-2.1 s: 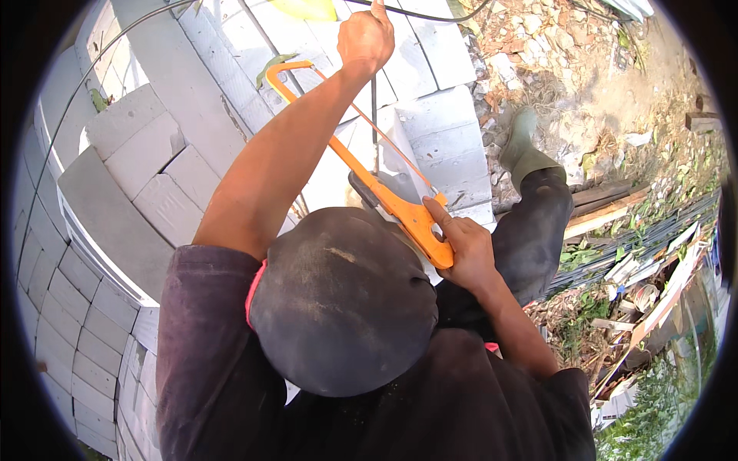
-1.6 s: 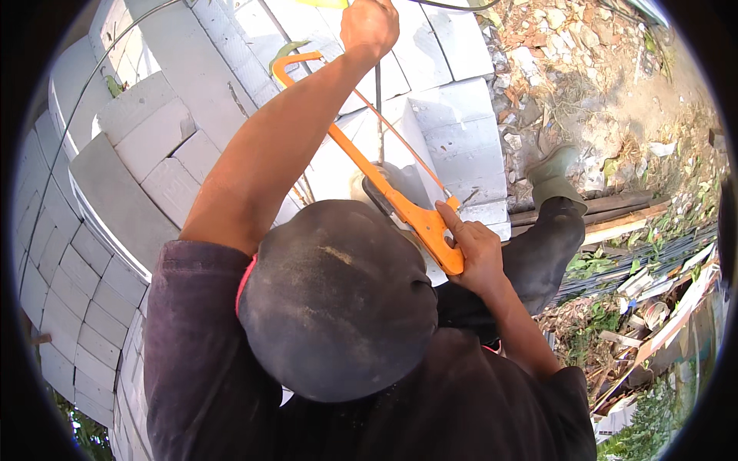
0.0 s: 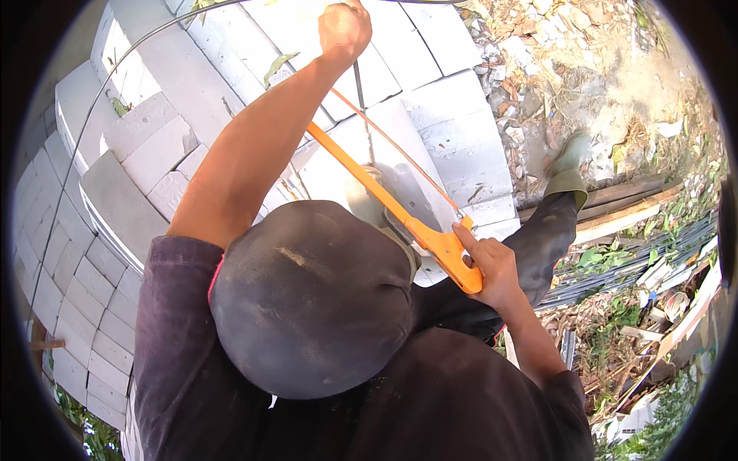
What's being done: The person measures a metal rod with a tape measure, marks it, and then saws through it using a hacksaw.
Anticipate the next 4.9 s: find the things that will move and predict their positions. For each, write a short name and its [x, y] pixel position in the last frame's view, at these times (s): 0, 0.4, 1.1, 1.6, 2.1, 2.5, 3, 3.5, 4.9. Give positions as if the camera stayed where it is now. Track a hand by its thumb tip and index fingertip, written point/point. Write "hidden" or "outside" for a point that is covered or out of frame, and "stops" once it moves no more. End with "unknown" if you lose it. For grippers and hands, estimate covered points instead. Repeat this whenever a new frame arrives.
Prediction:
orange hacksaw: [383, 196] [387, 201] [380, 194] [378, 193] [338, 150] [340, 139] [359, 164] [385, 202] [344, 146]
left hand: [347, 22]/[344, 1] [350, 19]/[341, 7] [354, 18]/[344, 11] [342, 20]/[334, 13] outside/[352, 21] outside/[354, 20] outside/[353, 22] outside/[350, 29] outside/[355, 22]
right hand: [460, 266]/[457, 222] [452, 269]/[451, 225] [439, 257]/[439, 217] [452, 265]/[448, 223] [419, 219]/[408, 172] [418, 214]/[407, 166] [427, 234]/[421, 188] [444, 264]/[441, 221] [414, 222]/[407, 183]

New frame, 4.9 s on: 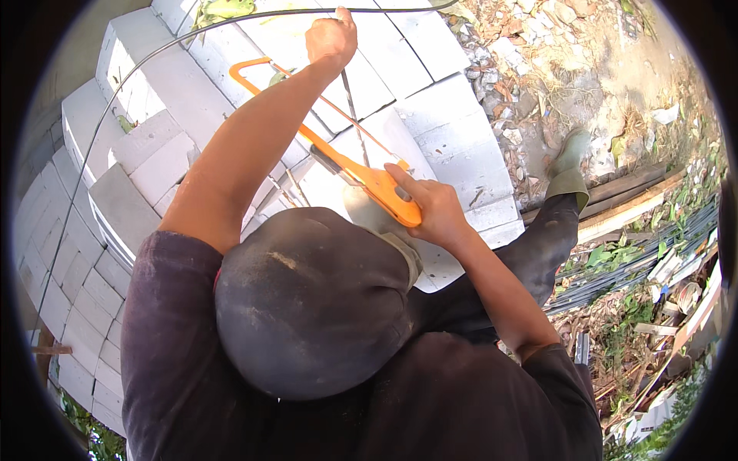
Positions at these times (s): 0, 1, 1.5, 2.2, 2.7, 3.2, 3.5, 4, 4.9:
orange hacksaw: [336, 158] [338, 157] [354, 188] [337, 161] [332, 154] [324, 143] [369, 200] [348, 169] [331, 157]
left hand: [336, 10]/[338, 39] [338, 12]/[337, 41] [326, 19]/[324, 47] [335, 14]/[332, 43] [337, 13]/[331, 43] [337, 12]/[327, 40] [335, 15]/[328, 45] [333, 17]/[325, 42] [334, 14]/[322, 38]
right hand: [409, 226]/[399, 188] [408, 225]/[397, 177] [422, 253]/[417, 206] [409, 226]/[400, 178] [404, 218]/[393, 171] [385, 209]/[376, 155] [430, 258]/[425, 218] [420, 236]/[413, 193] [406, 223]/[397, 182]

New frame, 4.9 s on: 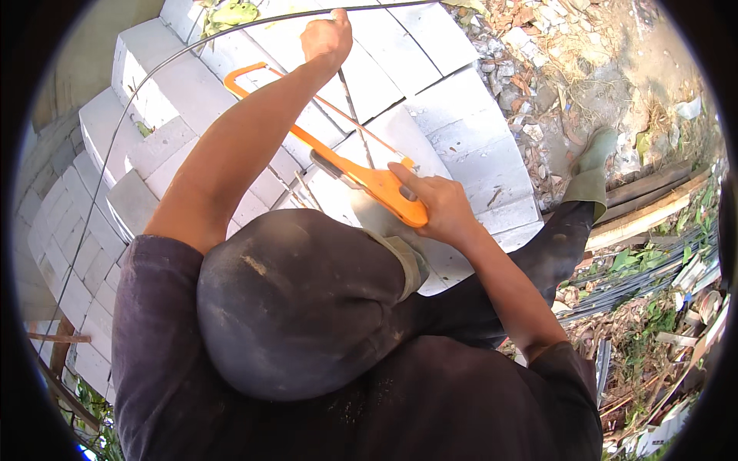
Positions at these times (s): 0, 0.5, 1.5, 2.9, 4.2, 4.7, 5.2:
orange hacksaw: [336, 159] [334, 143] [337, 160] [338, 162] [329, 133] [320, 139] [320, 131]
left hand: [334, 14]/[327, 39] [343, 12]/[338, 37] [329, 29]/[318, 34] [337, 18]/[331, 43] [338, 14]/[332, 37] [342, 21]/[331, 35] [348, 11]/[339, 37]
right hand: [414, 225]/[403, 183] [414, 211]/[397, 162] [408, 230]/[393, 184] [406, 232]/[397, 179] [398, 211]/[386, 160] [390, 209]/[375, 157] [378, 192]/[367, 144]

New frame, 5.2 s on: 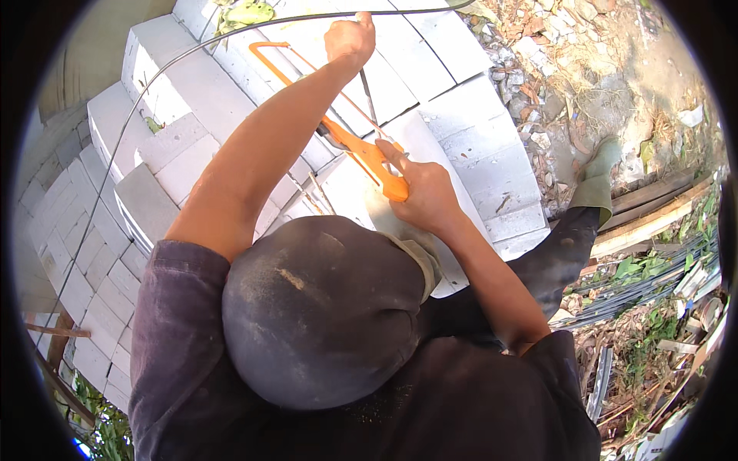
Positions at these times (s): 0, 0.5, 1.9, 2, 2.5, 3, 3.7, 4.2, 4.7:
orange hacksaw: [338, 131] [330, 136] [395, 210] [360, 167] [355, 166] [348, 155] [380, 166] [387, 192] [349, 151]
left hand: [367, 14]/[357, 40] [359, 5]/[363, 33] [343, 12]/[352, 34] [349, 9]/[356, 32] [341, 11]/[351, 33] [346, 11]/[354, 34] [360, 44]/[370, 9] [344, 14]/[351, 35] [350, 10]/[359, 32]
right hand: [393, 194]/[384, 146] [386, 188]/[371, 145] [457, 285]/[456, 239] [422, 238]/[413, 187] [419, 236]/[409, 187] [420, 229]/[405, 177] [429, 252]/[428, 194] [437, 268]/[433, 214] [413, 218]/[400, 168]

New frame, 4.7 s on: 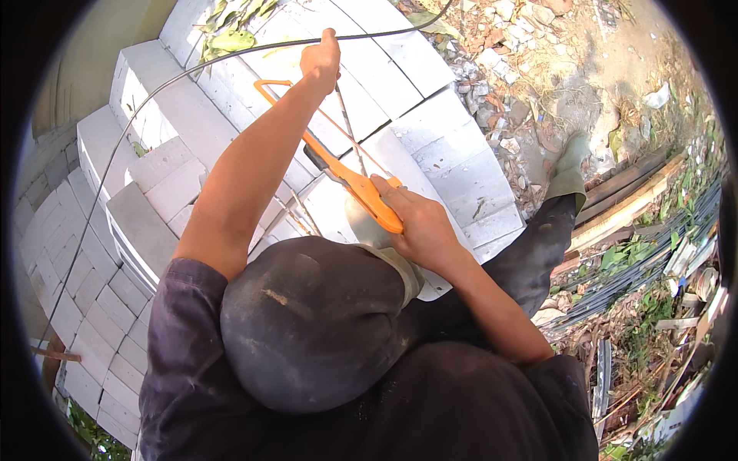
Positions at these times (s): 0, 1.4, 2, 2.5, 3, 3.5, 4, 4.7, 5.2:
orange hacksaw: [333, 163] [348, 183] [329, 150] [344, 159] [350, 162] [368, 196] [380, 224] [335, 154] [364, 188]
left hand: [331, 36]/[339, 56] [329, 66]/[325, 49] [338, 79]/[335, 50] [329, 80]/[325, 56] [334, 78]/[325, 60] [324, 94]/[324, 61] [321, 88]/[324, 54] [355, 70]/[335, 63] [328, 88]/[331, 52]
right hand: [395, 223]/[380, 176] [412, 249]/[397, 207] [377, 211]/[366, 167] [404, 226]/[385, 181] [397, 234]/[390, 179] [424, 272]/[412, 210] [451, 306]/[440, 257] [395, 225]/[377, 176] [418, 261]/[405, 208]

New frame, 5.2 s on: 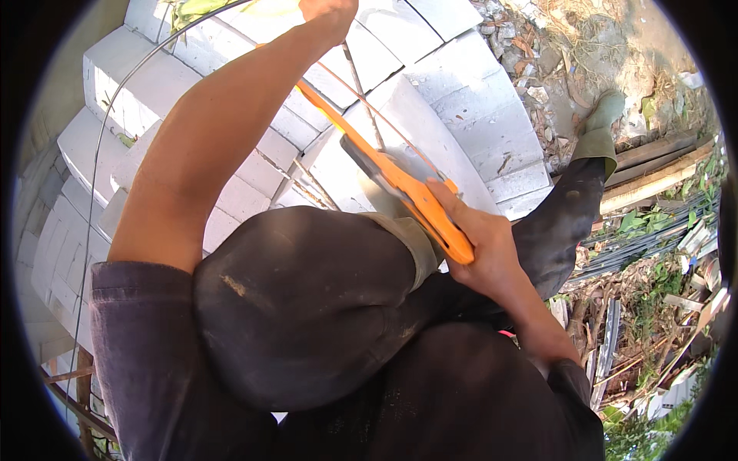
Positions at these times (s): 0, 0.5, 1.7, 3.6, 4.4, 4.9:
orange hacksaw: [379, 159] [400, 198] [366, 156] [373, 163] [322, 106] [322, 108]
left hand: [324, 31]/outside [335, 20]/outside [372, 11]/outside [339, 3]/[329, 1] outside [323, 30]/outside
right hand: [444, 243]/[430, 187] [464, 275]/[460, 227] [432, 235]/[424, 184] [438, 237]/[427, 189] [391, 177]/[377, 128] [379, 168]/[368, 125]

